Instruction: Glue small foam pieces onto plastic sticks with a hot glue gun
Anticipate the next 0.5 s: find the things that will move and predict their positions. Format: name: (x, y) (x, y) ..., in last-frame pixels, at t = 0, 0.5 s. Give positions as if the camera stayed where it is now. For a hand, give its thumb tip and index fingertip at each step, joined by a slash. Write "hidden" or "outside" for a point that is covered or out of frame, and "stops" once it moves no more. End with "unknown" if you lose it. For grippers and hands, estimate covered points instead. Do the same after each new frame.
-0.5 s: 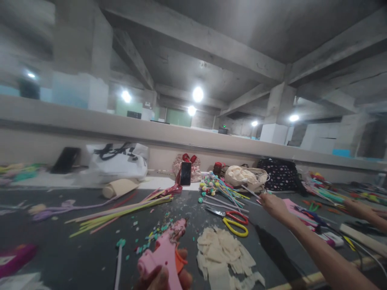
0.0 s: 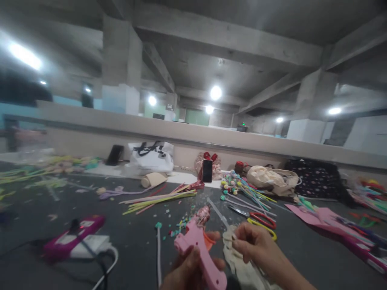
long translucent glue stick: (220, 215) (212, 268)
right hand: (234, 242)/(239, 245) (216, 287)/(216, 285)

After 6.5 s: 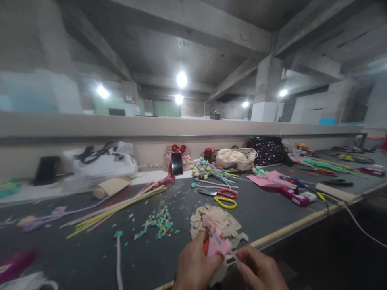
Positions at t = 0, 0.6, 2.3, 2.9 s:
pink hot glue gun: (215, 238) (217, 235) (222, 230) (221, 223)
long translucent glue stick: (235, 259) (234, 255) hidden (257, 247)
left hand: (215, 253)/(214, 242) (216, 250)/(212, 238) (228, 241)/(225, 230) (227, 238)/(225, 222)
right hand: (238, 262)/(239, 271) (235, 255)/(238, 270) unknown

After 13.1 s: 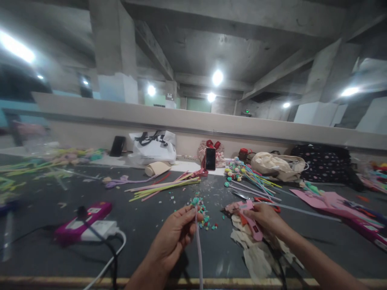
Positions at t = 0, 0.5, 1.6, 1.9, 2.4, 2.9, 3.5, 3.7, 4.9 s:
pink hot glue gun: (244, 213) (246, 216) (256, 218) stops
lilac plastic stick with teal foam tip: (199, 246) (200, 245) (205, 248) (207, 249) (211, 250) (207, 250) (207, 250) stops
long translucent glue stick: (302, 211) (299, 224) (309, 233) stops
left hand: (200, 211)/(201, 215) (200, 213)/(201, 215) (207, 216)/(210, 225) (206, 216)/(208, 218) (210, 221)/(210, 222) (209, 218)/(208, 224) (211, 222)/(207, 225) (211, 222)/(207, 224) (214, 223)/(213, 233)
right hand: (246, 211)/(250, 219) (249, 212)/(252, 217) (227, 220)/(228, 220) (222, 221)/(222, 219) (221, 221)/(214, 221) (212, 227)/(211, 223) (214, 226)/(214, 233) (214, 226)/(211, 231) (218, 219)/(220, 227)

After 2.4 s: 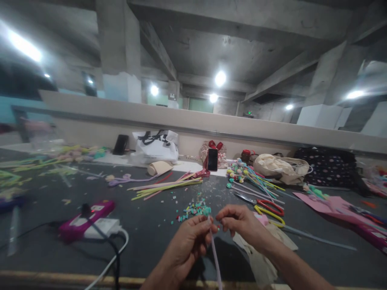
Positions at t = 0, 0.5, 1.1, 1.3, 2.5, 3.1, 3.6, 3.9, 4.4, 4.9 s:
lilac plastic stick with teal foam tip: (215, 251) (211, 251) (210, 252) (210, 252) (213, 253) (212, 258) (211, 260) (211, 261) (212, 259) (212, 258)
left hand: (213, 222)/(214, 223) (213, 219)/(212, 225) (214, 223)/(210, 226) (214, 223)/(210, 225) (217, 224)/(217, 235) (220, 229)/(220, 245) (222, 234)/(218, 244) (221, 236)/(218, 241) (223, 232)/(219, 245) (222, 231)/(220, 242)
right hand: (224, 222)/(217, 223) (216, 228)/(215, 224) (217, 228)/(217, 235) (217, 228)/(214, 233) (222, 220)/(223, 228) (225, 226)/(226, 232) (224, 226)/(226, 231) (226, 228)/(228, 233) (237, 225)/(234, 230) (228, 228)/(225, 219)

